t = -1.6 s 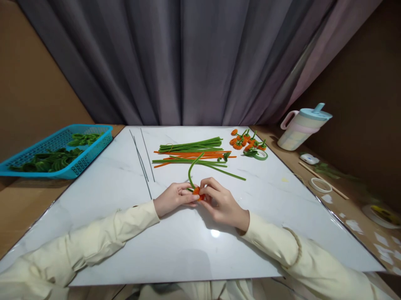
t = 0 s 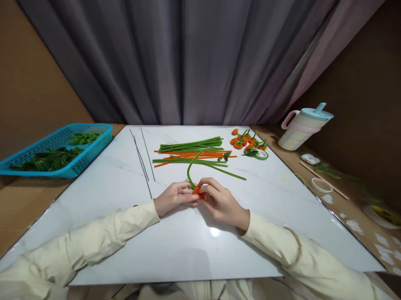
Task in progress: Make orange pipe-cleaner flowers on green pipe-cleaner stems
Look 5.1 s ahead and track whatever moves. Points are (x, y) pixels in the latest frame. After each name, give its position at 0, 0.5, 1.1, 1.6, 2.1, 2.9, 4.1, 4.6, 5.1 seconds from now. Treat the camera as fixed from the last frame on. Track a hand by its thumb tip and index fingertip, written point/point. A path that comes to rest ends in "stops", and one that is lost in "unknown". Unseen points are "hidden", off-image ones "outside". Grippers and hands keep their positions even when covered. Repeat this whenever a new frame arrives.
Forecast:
orange pipe-cleaner flower with long green stem: (197, 191) (197, 191) (196, 191) (196, 191) (196, 191) (196, 195) (196, 200) (196, 195) (196, 195)
left hand: (200, 197)/(202, 192) (200, 198)/(202, 192) (200, 197)/(201, 192) (201, 197)/(201, 192) (200, 198)/(201, 192) (197, 194)/(200, 194) (198, 195)/(198, 197) (202, 202)/(195, 203) (203, 204)/(193, 203)

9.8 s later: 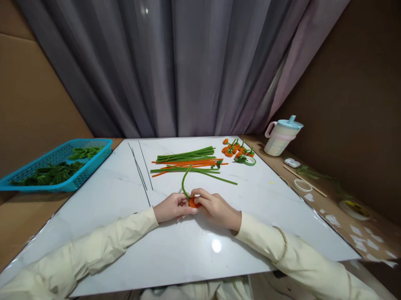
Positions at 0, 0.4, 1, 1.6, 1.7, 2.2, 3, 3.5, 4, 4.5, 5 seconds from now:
orange pipe-cleaner flower with long green stem: (193, 202) (193, 202) (193, 204) (193, 200) (193, 199) (191, 193) (197, 190) (187, 175) (185, 173) (186, 176) (186, 178)
left hand: (198, 211)/(193, 210) (198, 212)/(194, 210) (198, 212)/(194, 208) (195, 203)/(195, 200) (194, 203)/(194, 199) (191, 196)/(191, 192) (173, 163)/(175, 168) (184, 180)/(188, 172) (180, 179)/(185, 169) (181, 180)/(186, 175) (185, 178)/(186, 175)
right hand: (198, 204)/(195, 207) (200, 206)/(195, 208) (202, 211)/(195, 211) (196, 207)/(194, 206) (196, 208)/(193, 202) (201, 198)/(198, 195) (200, 190)/(196, 192) (188, 177)/(189, 174) (186, 176)/(186, 174) (187, 179)/(186, 182) (189, 180)/(185, 180)

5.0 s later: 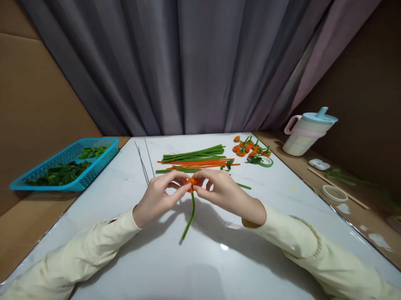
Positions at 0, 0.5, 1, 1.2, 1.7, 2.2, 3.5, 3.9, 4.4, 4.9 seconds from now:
orange pipe-cleaner flower with long green stem: (191, 184) (191, 187) (190, 193) (190, 197) (192, 188) (184, 188) (184, 200) (186, 202) (183, 199) (184, 195)
left hand: (190, 185)/(191, 180) (190, 176)/(194, 183) (193, 187)/(195, 195) (194, 195)/(194, 196) (177, 167)/(172, 180) (189, 199)/(187, 174) (188, 209)/(188, 199) (188, 211)/(187, 202) (188, 207)/(187, 198) (189, 205)/(189, 191)
right hand: (195, 186)/(191, 186) (198, 188)/(189, 187) (194, 190)/(196, 193) (193, 202)/(193, 198) (196, 189)/(198, 191) (195, 204)/(186, 202) (193, 199)/(186, 203) (198, 200)/(187, 208) (198, 197)/(187, 206) (195, 203)/(190, 203)

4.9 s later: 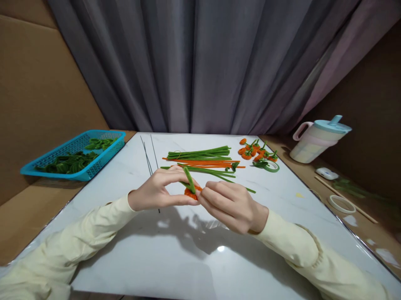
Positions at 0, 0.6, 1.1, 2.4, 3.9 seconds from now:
orange pipe-cleaner flower with long green stem: (192, 193) (193, 194) (194, 189) (199, 196) (195, 183)
left hand: (198, 203)/(198, 189) (197, 204)/(197, 191) (198, 198)/(199, 189) (197, 199)/(195, 200) (195, 180)/(194, 192)
right hand: (204, 202)/(198, 202) (203, 198)/(195, 198) (209, 199)/(196, 197) (201, 210)/(201, 213) (201, 187)/(196, 177)

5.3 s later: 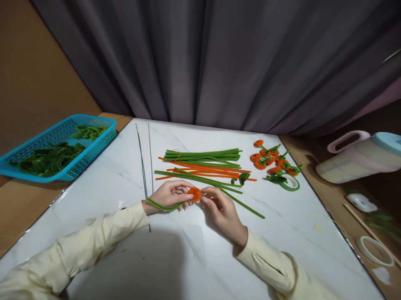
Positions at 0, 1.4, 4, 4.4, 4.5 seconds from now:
orange pipe-cleaner flower with long green stem: (194, 195) (193, 199) (192, 201) (204, 210) (211, 212)
left hand: (195, 197)/(196, 190) (195, 199)/(197, 198) (193, 202)/(194, 198) (201, 213)/(203, 205) (205, 214)/(208, 206)
right hand: (205, 197)/(201, 193) (203, 205)/(197, 203) unknown

